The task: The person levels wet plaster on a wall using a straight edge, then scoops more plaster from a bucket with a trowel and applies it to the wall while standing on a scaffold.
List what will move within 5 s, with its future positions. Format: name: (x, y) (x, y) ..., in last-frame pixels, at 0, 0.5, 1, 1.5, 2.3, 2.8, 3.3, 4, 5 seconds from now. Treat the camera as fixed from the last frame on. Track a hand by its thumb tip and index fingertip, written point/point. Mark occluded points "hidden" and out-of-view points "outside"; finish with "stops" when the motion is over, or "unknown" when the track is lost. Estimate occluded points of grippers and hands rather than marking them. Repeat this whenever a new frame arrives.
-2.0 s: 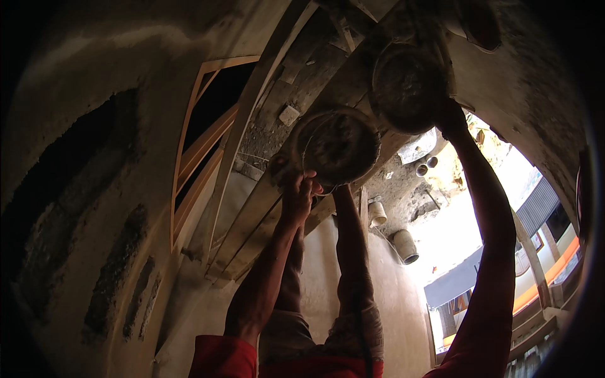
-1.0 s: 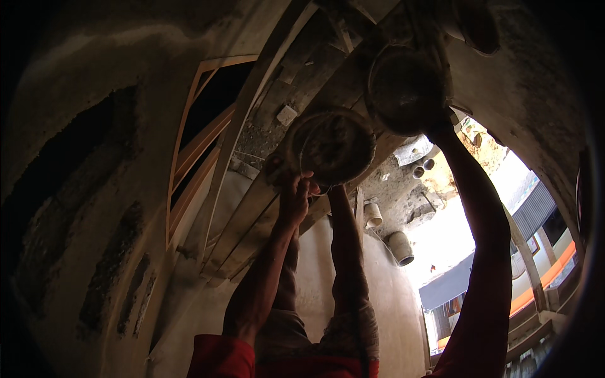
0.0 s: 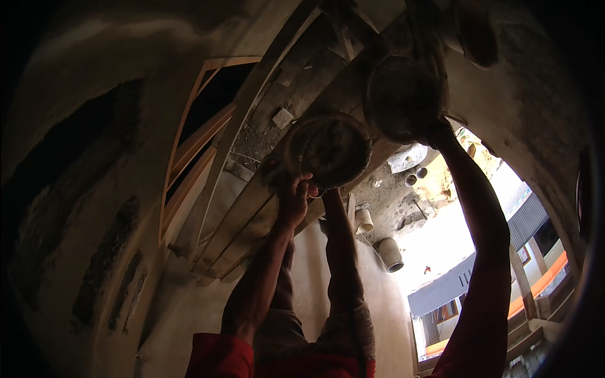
mortar-stained bucket with wire handle: (328, 150) (319, 152) (326, 153) (260, 184) (226, 244) (239, 239) (232, 236) stops
metal trowel: (414, 98) (419, 104) (423, 110) (417, 153) (392, 158) (375, 174) (421, 207) (407, 209) (429, 190)
left hand: (305, 181)/(311, 177) (302, 185)/(308, 180) (336, 183)/(335, 178) (268, 218)/(265, 220) (219, 255)/(224, 263) (237, 258)/(241, 258) (208, 275)/(208, 267) (175, 260)/(177, 246) (217, 225)/(222, 213)
right hand: (415, 125)/(420, 130) (406, 116)/(405, 101) (449, 148)/(441, 137) (432, 202)/(429, 181) (422, 209)/(411, 189) (401, 230)/(397, 210) (414, 253)/(419, 242) (392, 235)/(403, 235) (424, 223)/(425, 213)

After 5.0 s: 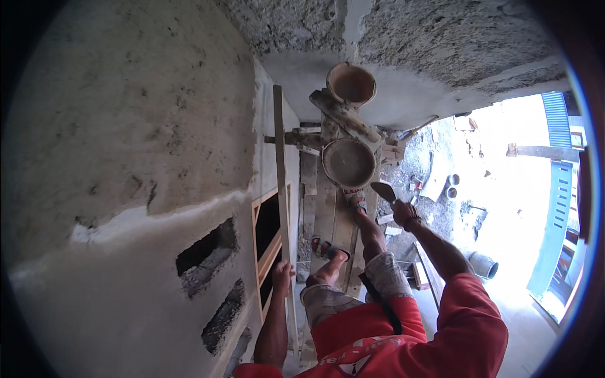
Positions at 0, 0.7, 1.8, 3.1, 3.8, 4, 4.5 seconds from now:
bucket of wet plaster: (348, 163) (347, 163) (334, 180) (297, 205) (284, 212) (281, 216) (277, 217)
metal trowel: (385, 193) (358, 168) hidden hidden (304, 207) (283, 236) (279, 227)
left hand: (287, 263)/(289, 260) (341, 179)/(334, 178) (327, 206)/(323, 207) (298, 243)/(288, 226) (289, 244)/(279, 234) (287, 248)/(281, 235) (282, 249)/(275, 237)
right hand: (395, 210)/(396, 205) (357, 172)/(361, 168) (354, 202)/(348, 193) (332, 218)/(335, 208) (348, 231)/(340, 221) (332, 239)/(326, 227) (325, 250)/(325, 241)

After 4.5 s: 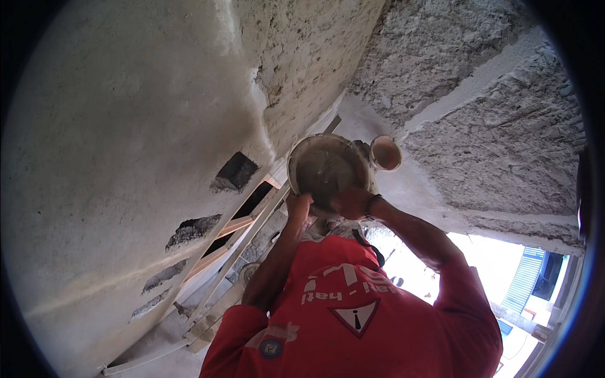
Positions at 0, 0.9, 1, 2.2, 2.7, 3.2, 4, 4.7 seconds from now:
bucket of wet plaster: (329, 176) (330, 163) (331, 162) (328, 150) (321, 156) (319, 173) (321, 148) (313, 172)
metal trowel: (326, 181) (341, 158) (340, 157) (339, 159) (336, 146) (290, 65) (331, 147) (279, 70)
left hand: (310, 198)/(307, 190) (318, 189)/(312, 180) (319, 188)/(313, 179) (322, 181)/(311, 172) (323, 188)/(310, 179) (322, 202)/(311, 196) (320, 179)/(309, 173) (317, 201)/(306, 196)
right hand: (342, 209)/(342, 206) (365, 153)/(362, 151) (362, 155)/(359, 153) (368, 156)/(358, 147) (372, 135)/(359, 122) (332, 50)/(328, 48) (365, 136)/(352, 131) (325, 55)/(318, 53)

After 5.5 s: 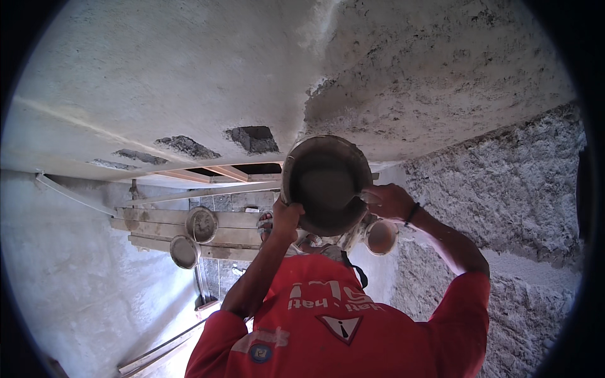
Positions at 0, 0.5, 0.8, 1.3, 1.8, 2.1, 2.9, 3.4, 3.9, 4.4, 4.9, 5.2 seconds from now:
bucket of wet plaster: (327, 185) (318, 189) (316, 194) (342, 191) (338, 191) (331, 197) (356, 189) (340, 187) (347, 192) (363, 189) (344, 183) (342, 187)
metal trowel: (335, 189) (344, 178) (383, 95) (351, 195) (357, 200) (372, 149) (359, 200) (372, 202) (399, 156) (365, 202) (375, 194) (457, 72)
left hand: (301, 209)/(299, 196) (293, 215)/(289, 199) (293, 218)/(290, 203) (315, 210)/(315, 191) (312, 212)/(310, 197) (307, 218)/(305, 205) (327, 207)/(327, 191) (312, 209)/(311, 192) (320, 211)/(319, 193) (332, 206)/(333, 185) (314, 206)/(314, 186) (311, 210)/(310, 191)
right hand: (371, 207)/(364, 191) (403, 167)/(395, 149) (443, 133)/(435, 112) (378, 212)/(377, 202) (400, 216)/(395, 197) (412, 162)/(409, 154) (383, 217)/(378, 206) (426, 205)/(418, 185) (445, 181)/(441, 164) (389, 221)/(386, 210) (435, 208)/(428, 183) (484, 103)/(473, 90)

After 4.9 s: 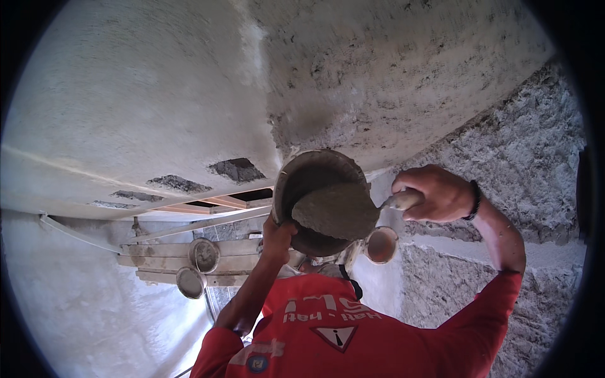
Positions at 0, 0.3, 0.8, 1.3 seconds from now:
metal trowel: (342, 211) (401, 71) (360, 191) (333, 217)
right hand: (406, 215)/(396, 192) (435, 97)/(424, 85) (397, 203)/(386, 192) (361, 232)/(354, 219)

